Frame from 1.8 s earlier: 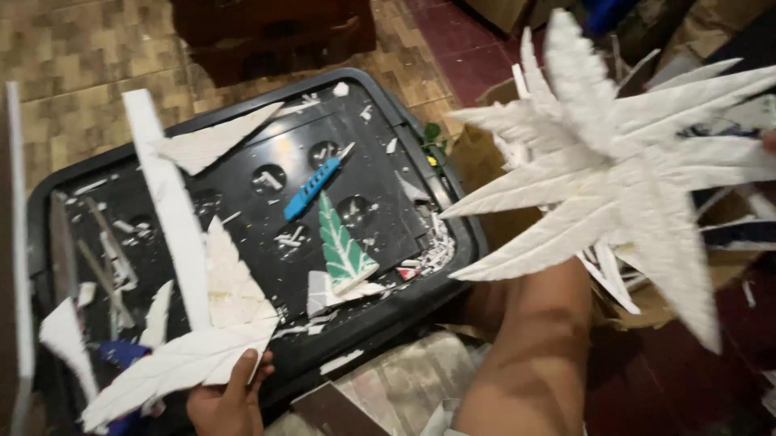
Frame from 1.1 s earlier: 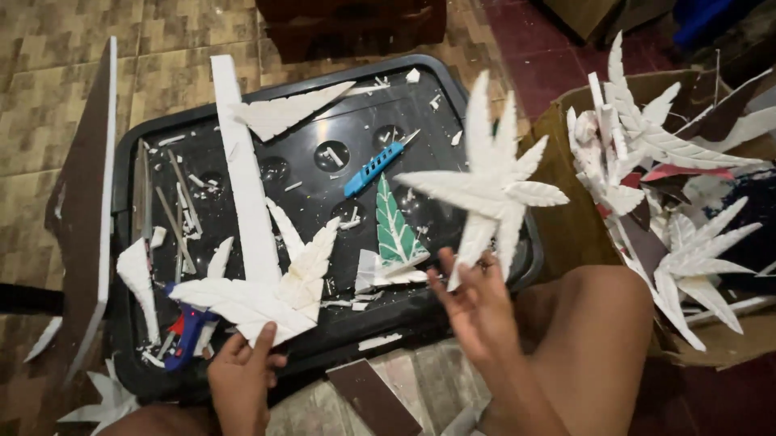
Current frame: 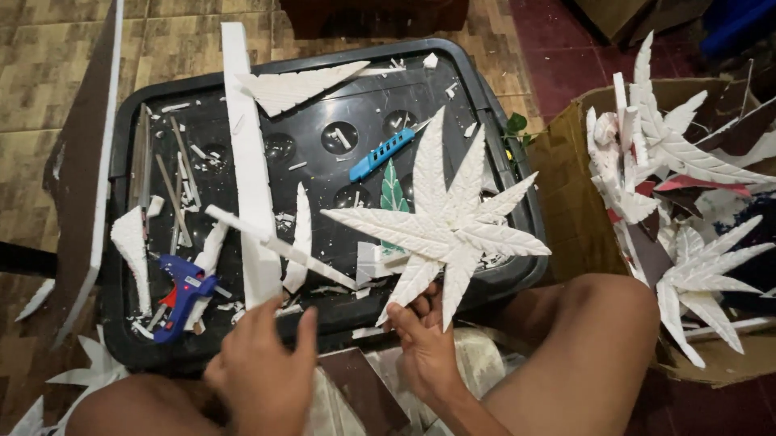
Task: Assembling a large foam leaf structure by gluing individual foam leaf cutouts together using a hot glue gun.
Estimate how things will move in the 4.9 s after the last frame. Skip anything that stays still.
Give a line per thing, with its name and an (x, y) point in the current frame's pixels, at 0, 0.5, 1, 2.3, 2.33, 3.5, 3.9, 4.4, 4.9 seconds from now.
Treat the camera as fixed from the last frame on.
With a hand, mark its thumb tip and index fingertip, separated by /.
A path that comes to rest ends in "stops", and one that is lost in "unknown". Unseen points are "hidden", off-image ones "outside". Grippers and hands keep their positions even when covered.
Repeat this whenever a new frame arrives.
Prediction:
star-shaped white foam leaf cluster: (451, 233) (435, 242) (421, 255) (396, 271) (396, 271) (396, 273) (390, 268) (402, 282) (413, 285)
V-shaped white foam leaf pair: (276, 246) (237, 296) stops
left hand: (310, 316)/(278, 300) (259, 433)/(237, 382) (374, 276)/(371, 292) (357, 288)/(358, 295) (357, 288)/(358, 295) (362, 291)/(358, 300) (359, 289)/(357, 297) (398, 316)/(391, 299) (403, 318)/(395, 327)
right hand: (397, 315)/(417, 285) (390, 323)/(407, 294) (378, 341)/(389, 315) (402, 310)/(392, 301) (402, 310)/(392, 302) (401, 306)/(395, 309) (401, 305)/(419, 326) (388, 262)/(414, 233) (400, 270)/(430, 244)

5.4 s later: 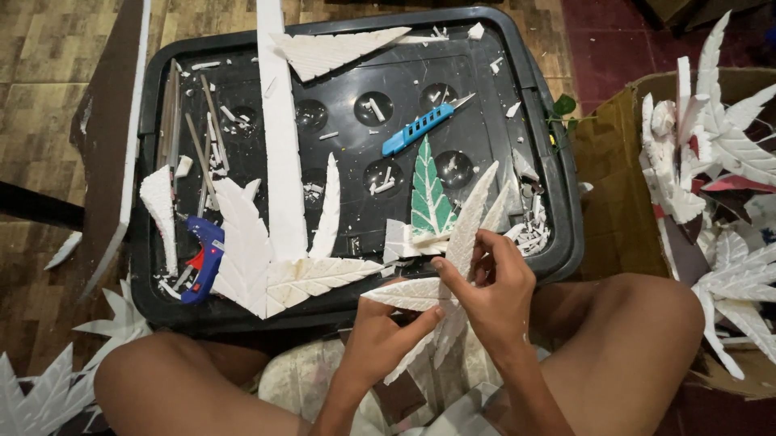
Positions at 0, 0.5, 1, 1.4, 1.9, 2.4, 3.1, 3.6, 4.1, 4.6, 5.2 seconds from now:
star-shaped white foam leaf cluster: (449, 281) (450, 280) (451, 279) (449, 279) (445, 266) (442, 263) (441, 260) (442, 260) (435, 255) stops
left hand: (437, 316)/(435, 297) (430, 305)/(429, 298) (431, 305)/(424, 305) (430, 304)/(422, 305) (412, 285)/(409, 297) (402, 271)/(406, 285) (403, 268)/(405, 292) (404, 267)/(405, 291) (398, 265)/(399, 284) stops
right hand: (438, 263)/(470, 238) (455, 264)/(476, 244) (458, 263)/(478, 258) (458, 261)/(477, 259) (512, 238)/(520, 230) (538, 233)/(537, 229) (531, 234)/(529, 229) (527, 235)/(525, 230) (520, 236)/(519, 231) stops

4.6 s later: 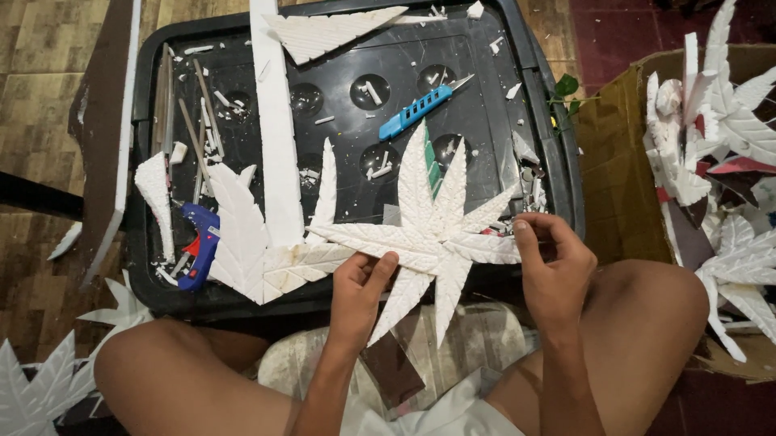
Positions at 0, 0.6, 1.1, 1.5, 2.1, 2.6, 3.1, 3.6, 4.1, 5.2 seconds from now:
star-shaped white foam leaf cluster: (434, 243) (433, 243) (521, 218) outside (761, 261) stops
fan-shaped white foam leaf piece: (677, 131) (677, 131) (677, 131) (677, 131) (677, 131) (681, 136) (691, 129) (413, 234) (413, 223) (426, 228)
left hand: (397, 252)/(398, 270) (398, 251)/(397, 271) (402, 273)/(412, 254) (414, 269)/(422, 252) (416, 274)/(424, 257) (412, 273)/(420, 257) (400, 272)/(409, 254) (368, 270)/(375, 243) (378, 258)/(385, 246) (375, 257)/(393, 248)
right hand: (520, 224)/(518, 219) (518, 224)/(517, 219) (641, 255)/(634, 229) outside (699, 195)/(695, 192) (697, 157)/(682, 159) (693, 154)/(688, 150) (450, 320)/(441, 293) (478, 270)/(500, 227) (485, 265)/(490, 245)

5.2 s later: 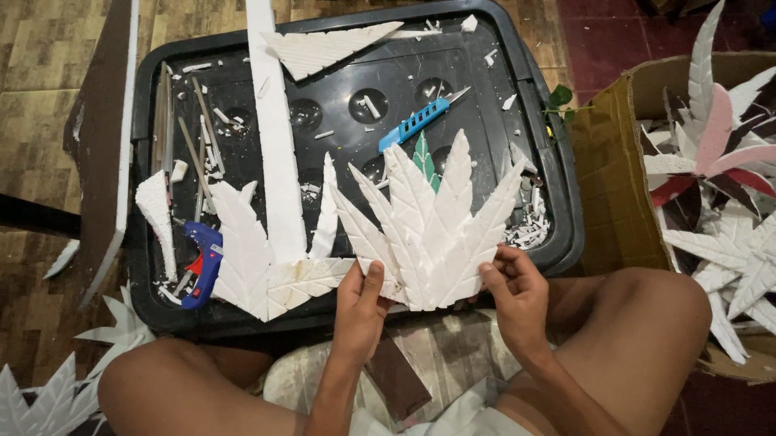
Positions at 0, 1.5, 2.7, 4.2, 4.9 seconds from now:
fan-shaped white foam leaf piece: (427, 236) (415, 235) (413, 245) (423, 242) (428, 222)
left hand: (377, 267)/(395, 257) (387, 268)/(391, 256) (409, 288)/(401, 273) (415, 278)/(398, 265) (424, 256)/(374, 233)
right hand: (486, 270)/(490, 250) (492, 268)/(495, 251) (494, 250)/(529, 215) (477, 284)/(487, 254) (467, 284)/(497, 248)

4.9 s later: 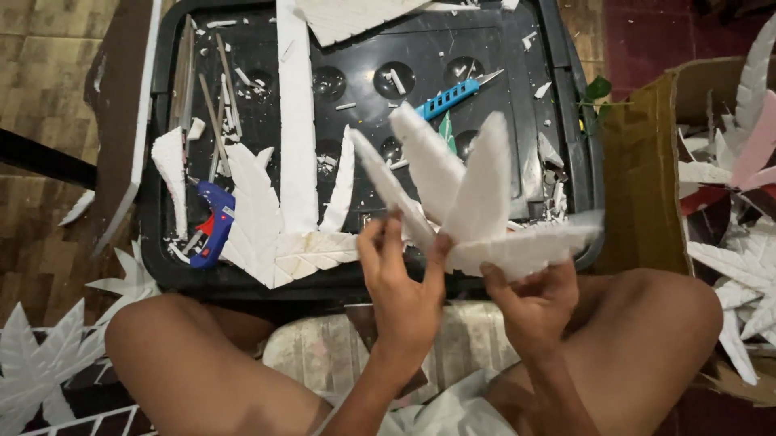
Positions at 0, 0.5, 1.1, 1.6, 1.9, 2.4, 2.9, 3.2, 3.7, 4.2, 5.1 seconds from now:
fan-shaped white foam leaf piece: (467, 206) (487, 220) (544, 205) (524, 216) (527, 216) (505, 227) (475, 231) (462, 222) (380, 204) (337, 210) (398, 224)
small two-pronged white foam leaf piece: hidden (412, 189) (389, 198) (258, 163) stops
narrow white foam leaf: hidden hidden hidden hidden hidden hidden (553, 222) (549, 227) (522, 223) (478, 215) (357, 194)
broad white foam leaf: hidden hidden hidden hidden hidden hidden hidden hidden hidden (292, 223) (341, 223)
left hand: (451, 242)/(400, 213) (437, 250)/(413, 216) (409, 244)/(387, 216) (478, 271)/(455, 231) (448, 248)/(442, 231) (429, 261)/(423, 242) (472, 275)/(452, 256) (471, 269)/(445, 259) (397, 241)/(375, 232) (352, 250)/(349, 215) (366, 255)/(403, 223)
right hand: (488, 276)/(525, 243) (472, 272)/(490, 242) (506, 255)/(541, 242) (498, 272)/(516, 230) (500, 274)/(522, 250) (497, 276)/(511, 240) (483, 263)/(502, 230) (493, 251)/(521, 234) (492, 250)/(520, 229) (339, 238)/(354, 166) (382, 239)/(418, 207)

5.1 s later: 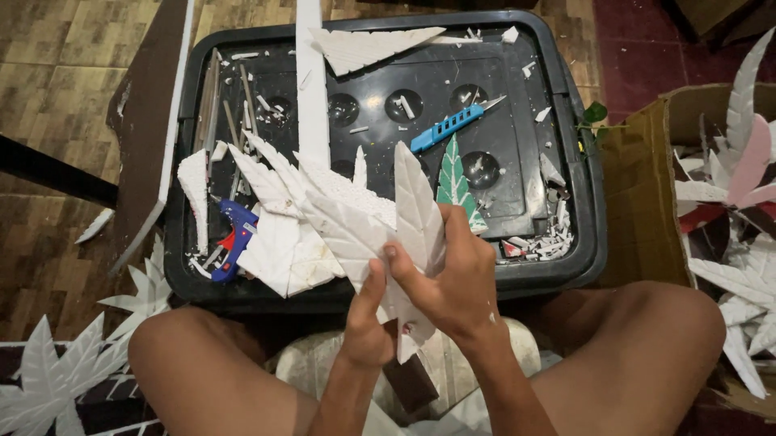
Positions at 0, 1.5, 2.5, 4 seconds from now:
fan-shaped white foam leaf piece: (406, 236) (502, 235) (403, 200) (467, 225)
broad white foam leaf: (352, 236) (353, 225) (313, 196) (313, 196)
left hand: (376, 267)/(410, 236) (370, 245)/(332, 220) (381, 251)/(389, 235) (414, 292)/(439, 289)
right hand: (391, 250)/(425, 220) (517, 215)/(517, 211) (490, 297)/(480, 288) (439, 282)/(464, 281)

